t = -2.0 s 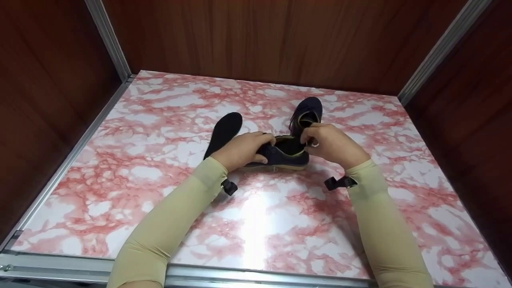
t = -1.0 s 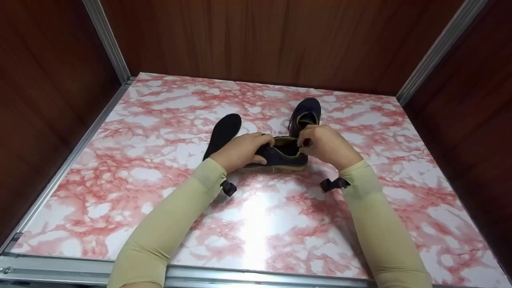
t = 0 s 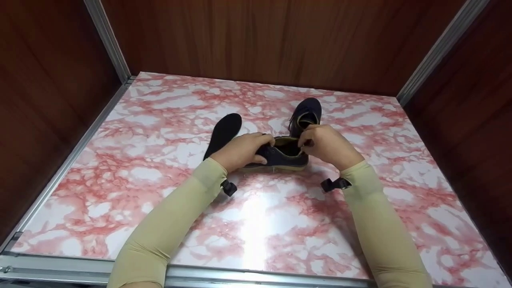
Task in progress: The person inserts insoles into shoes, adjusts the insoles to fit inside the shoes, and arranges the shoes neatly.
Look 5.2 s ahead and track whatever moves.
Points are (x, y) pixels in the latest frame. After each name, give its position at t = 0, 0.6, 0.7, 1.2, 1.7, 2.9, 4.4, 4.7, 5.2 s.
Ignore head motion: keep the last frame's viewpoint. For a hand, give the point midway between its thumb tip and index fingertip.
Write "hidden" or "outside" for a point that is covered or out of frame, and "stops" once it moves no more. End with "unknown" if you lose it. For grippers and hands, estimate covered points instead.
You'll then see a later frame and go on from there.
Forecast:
right hand: (305, 145) (304, 145) (304, 146) (303, 145) (301, 147) (299, 144) (294, 156) (293, 162) (292, 162)

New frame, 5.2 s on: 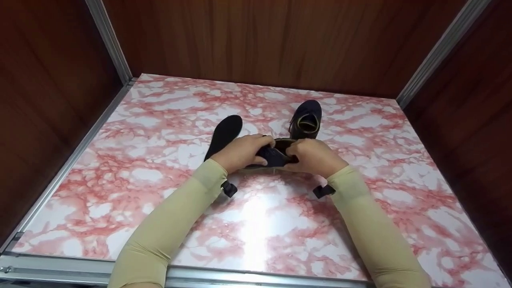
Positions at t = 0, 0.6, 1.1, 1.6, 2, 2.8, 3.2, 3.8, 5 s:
right hand: (292, 164) (291, 162) (291, 162) (290, 161) (297, 156) (302, 164) (300, 164) (300, 162) (302, 159)

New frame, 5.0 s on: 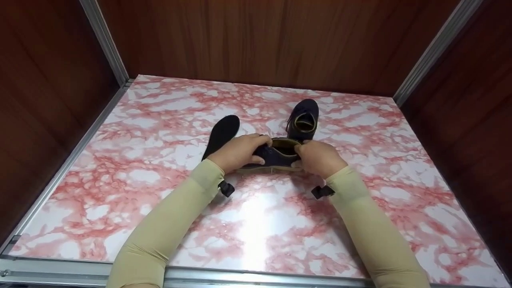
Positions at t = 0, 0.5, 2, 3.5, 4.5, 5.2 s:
navy lace-up shoe: (271, 157) (271, 157) (271, 157) (271, 150) (265, 131) (266, 120)
left hand: (273, 152) (273, 152) (273, 152) (271, 137) (266, 146) (268, 140)
right hand: (300, 158) (297, 155) (298, 161) (286, 171) (275, 152) (274, 157)

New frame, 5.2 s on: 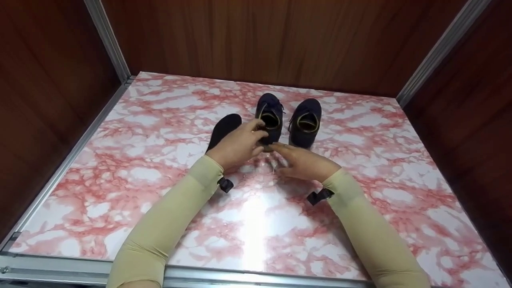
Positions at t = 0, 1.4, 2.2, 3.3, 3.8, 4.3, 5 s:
navy lace-up shoe: (306, 123) (305, 122) (310, 127) (315, 126) (315, 127) (315, 128) (317, 135)
left hand: (270, 140) (269, 154) (271, 154) (271, 156) (271, 156) (270, 155) (263, 156)
right hand: (276, 156) (305, 130) (323, 136) (335, 124) (338, 126) (336, 130) (338, 135)

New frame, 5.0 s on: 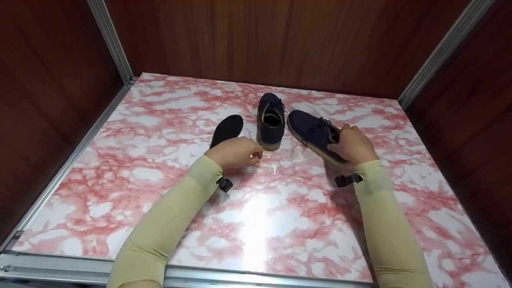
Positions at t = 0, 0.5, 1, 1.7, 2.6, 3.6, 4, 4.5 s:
navy lace-up shoe: (318, 137) (318, 140) (319, 143) (318, 143) (319, 150) (321, 154) stops
right hand: (339, 137) (339, 141) (336, 139) (331, 135) (338, 142) (339, 148) stops

